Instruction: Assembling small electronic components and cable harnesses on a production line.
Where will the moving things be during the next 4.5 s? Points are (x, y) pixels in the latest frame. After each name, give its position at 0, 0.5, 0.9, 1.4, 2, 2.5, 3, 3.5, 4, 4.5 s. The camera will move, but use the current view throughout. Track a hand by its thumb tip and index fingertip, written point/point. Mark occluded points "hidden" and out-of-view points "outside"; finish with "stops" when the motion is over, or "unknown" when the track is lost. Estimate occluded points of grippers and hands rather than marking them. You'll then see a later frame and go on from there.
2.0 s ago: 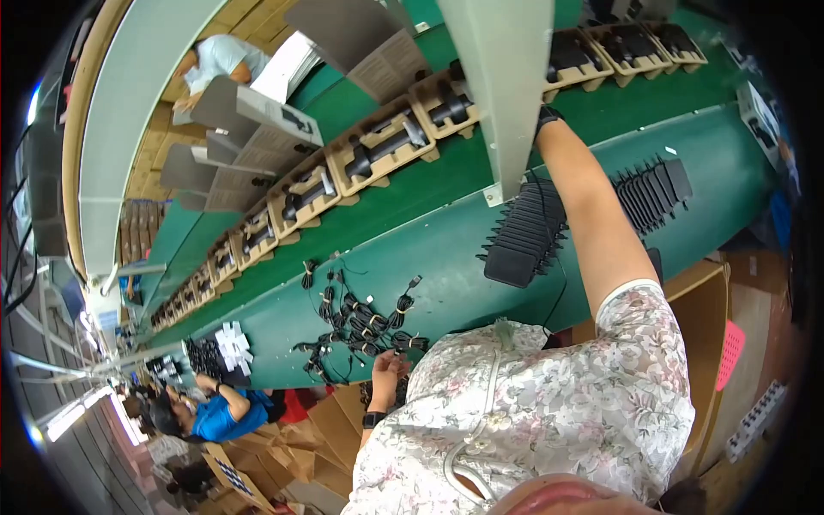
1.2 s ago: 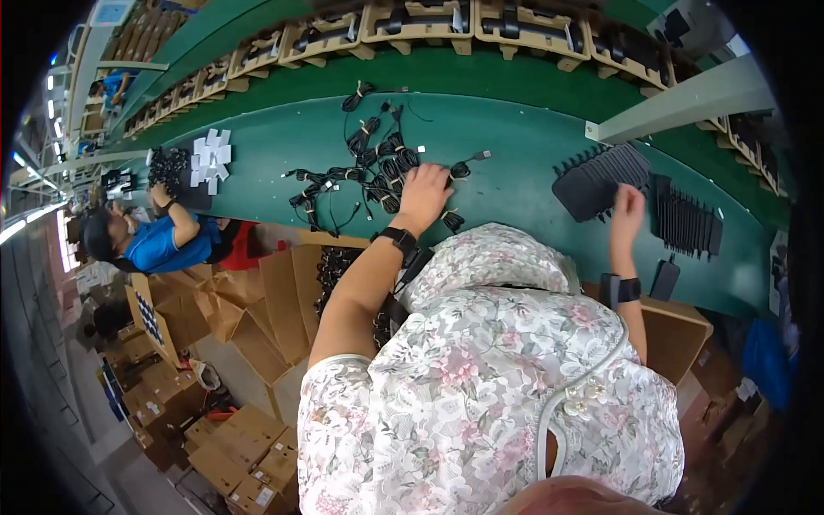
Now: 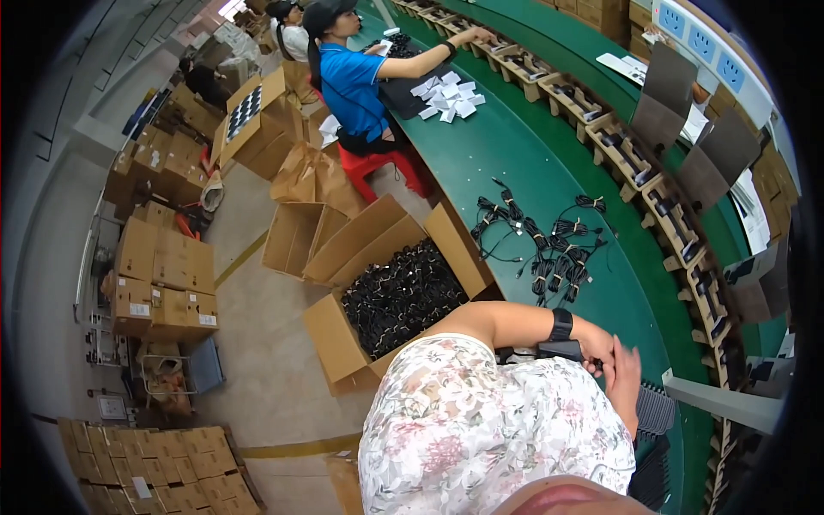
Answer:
bundled black USB cable: (597, 364) (624, 372) (690, 368) (736, 361) hidden hidden hidden hidden hidden hidden
bundled black USB cable: hidden hidden (557, 337) (550, 334) (540, 328) (545, 328) (537, 326) (562, 322) hidden hidden
flat black plastic base plate: (646, 399) (646, 399) (646, 399) (646, 399) (646, 399) (646, 399) (646, 399) (646, 399) (623, 382) (650, 394)
left hand: (613, 369)/(602, 376) (609, 372)/(607, 371) (554, 325)/(557, 320) (542, 324)/(547, 319) (533, 327)/(537, 323) (540, 324)/(544, 319) (535, 319)/(538, 316) (558, 320)/(563, 318) (596, 343)/(604, 332) (615, 387)/(613, 386)
right hand: (610, 363)/(622, 337) (613, 384)/(620, 370) (694, 436)/(695, 436) (736, 356)/(735, 359) (730, 327)/(731, 333) (725, 343)/(733, 335) (724, 343)/(725, 341) (676, 414)/(676, 415) (599, 388)/(619, 383) (640, 405)/(640, 400)

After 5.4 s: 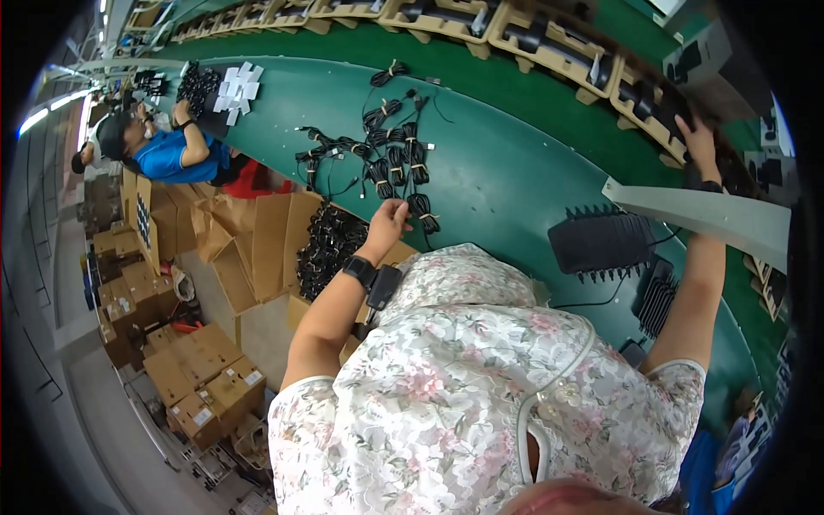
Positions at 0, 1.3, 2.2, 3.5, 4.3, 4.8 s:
bundled black USB cable: (395, 167) (484, 174) (532, 150) (520, 204) (682, 115) (687, 124)
left hand: (406, 206)/(407, 206) (453, 176)/(449, 155) (478, 201)/(473, 205) (464, 180)/(462, 183) (397, 156)/(401, 134) (392, 157)/(398, 133)
right hand: (683, 113)/(691, 101) (461, 193)/(458, 166) (518, 156)/(511, 154) (499, 213)/(504, 202) (687, 114)/(697, 125) (689, 124)/(700, 127)

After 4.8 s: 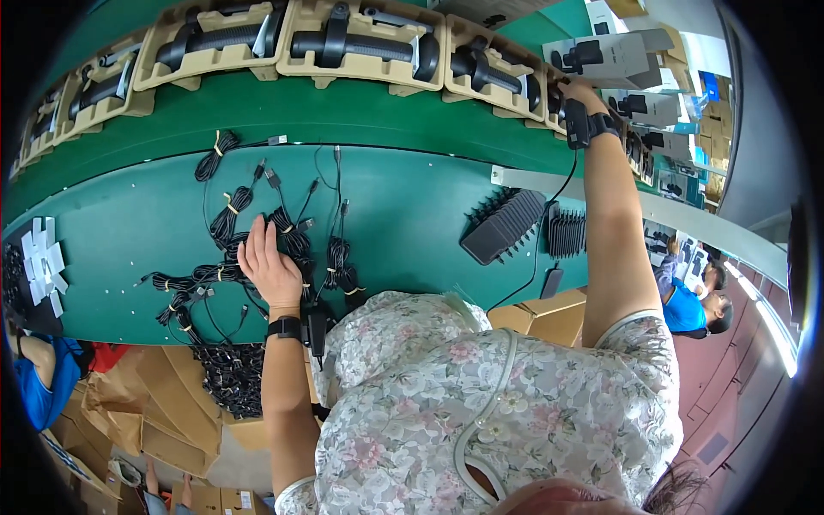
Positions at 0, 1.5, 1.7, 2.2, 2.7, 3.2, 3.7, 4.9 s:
bundled black USB cable: (350, 285) (350, 285) (350, 285) (350, 285) (350, 285) (350, 285) (369, 259) (515, 75)
flat black plastic base plate: (485, 242) (462, 241) (457, 223) (541, 69) (511, 65) hidden hidden hidden
left hand: (275, 253)/(270, 222) (269, 240)/(262, 213) (265, 242)/(259, 214) (267, 250)/(261, 220) (272, 252)/(265, 222) (275, 249)/(267, 220) (319, 237)/(318, 203) (269, 231)/(253, 214)
right hand: (558, 83)/(565, 81) (456, 247)/(479, 221) (461, 217)/(475, 208) (549, 62)/(559, 61) (517, 63)/(525, 56) (377, 215)/(391, 197) (370, 251)/(379, 242) (516, 74)/(523, 68)

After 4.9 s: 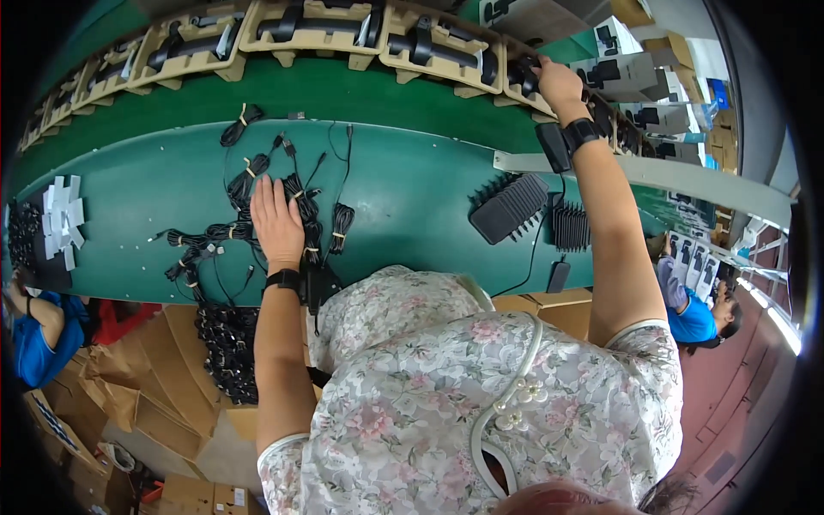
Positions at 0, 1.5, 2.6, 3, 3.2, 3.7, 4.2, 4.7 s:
flat black plastic base plate: (492, 221) (492, 221) (492, 221) (492, 221) (492, 221) (492, 221) (475, 223) (464, 216)
right hand: (536, 65)/(543, 61) (552, 82)/(553, 78) (556, 106)/(580, 102) (566, 93)/(573, 98) (566, 105)/(571, 104) (476, 245)/(492, 220) (471, 228)/(490, 202) (444, 184)/(452, 177)

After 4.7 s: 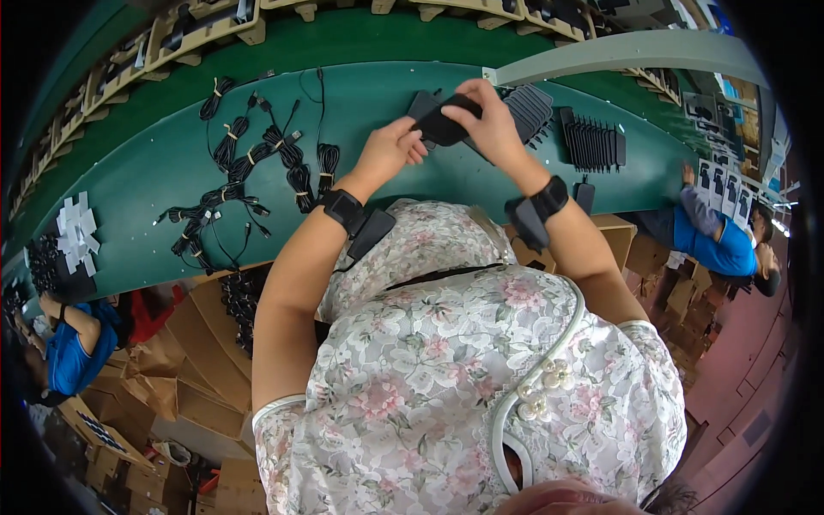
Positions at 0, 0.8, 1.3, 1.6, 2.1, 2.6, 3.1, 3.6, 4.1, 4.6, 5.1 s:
bundled black USB cable: (327, 169) (327, 169) (339, 159) (339, 163) (404, 129) (414, 135) outside outside hidden hidden hidden
flat black plastic base plate: (447, 121) outside outside hidden hidden hidden hidden hidden hidden hidden hidden
flat black plastic base plate: (424, 107) (424, 107) (424, 107) (424, 107) (424, 107) (424, 107) (424, 107) (424, 107) (424, 107) (424, 107) (431, 88)
left hand: (422, 139)/(423, 132) (319, 196)/(305, 187) (348, 184)/(332, 171) (338, 189)/(323, 173) (385, 151)/(380, 138) (404, 151)/(394, 118) (309, 170)/(275, 148) unknown
right hand: (447, 110)/(456, 102) outside outside outside (400, 111)/(394, 112) (403, 143)/(382, 101) outside outside outside outside (448, 95)/(448, 81)

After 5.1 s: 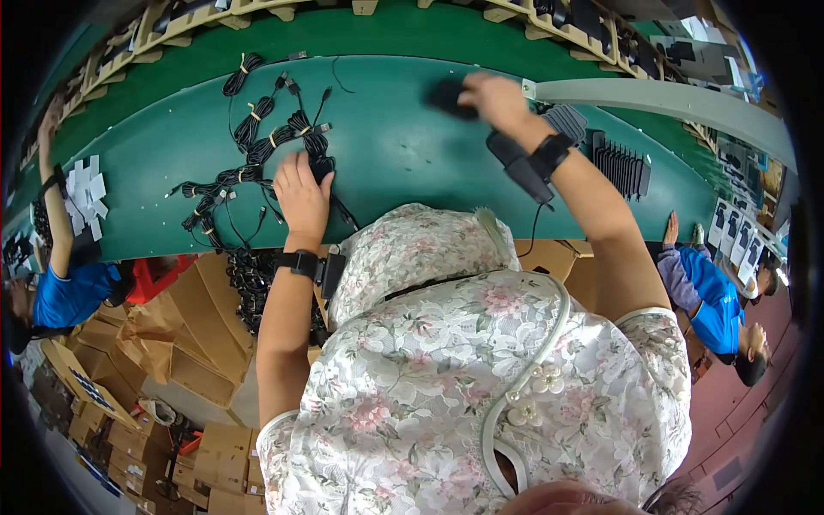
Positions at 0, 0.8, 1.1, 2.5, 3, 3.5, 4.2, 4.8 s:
bundled black USB cable: (322, 171) (325, 188) (343, 164) outside outside hidden hidden hidden
bundled black USB cable: (309, 135) (323, 151) (380, 124) stops
left hand: (332, 170)/(303, 147) (332, 193)/(321, 173) (359, 165)/(346, 145) (334, 113)/(324, 92) (311, 122)/(302, 105) (305, 126)/(298, 110) unknown
right hand: (471, 102)/(473, 88) (451, 4)/outside (365, 165)/(355, 139) outside outside outside outside outside

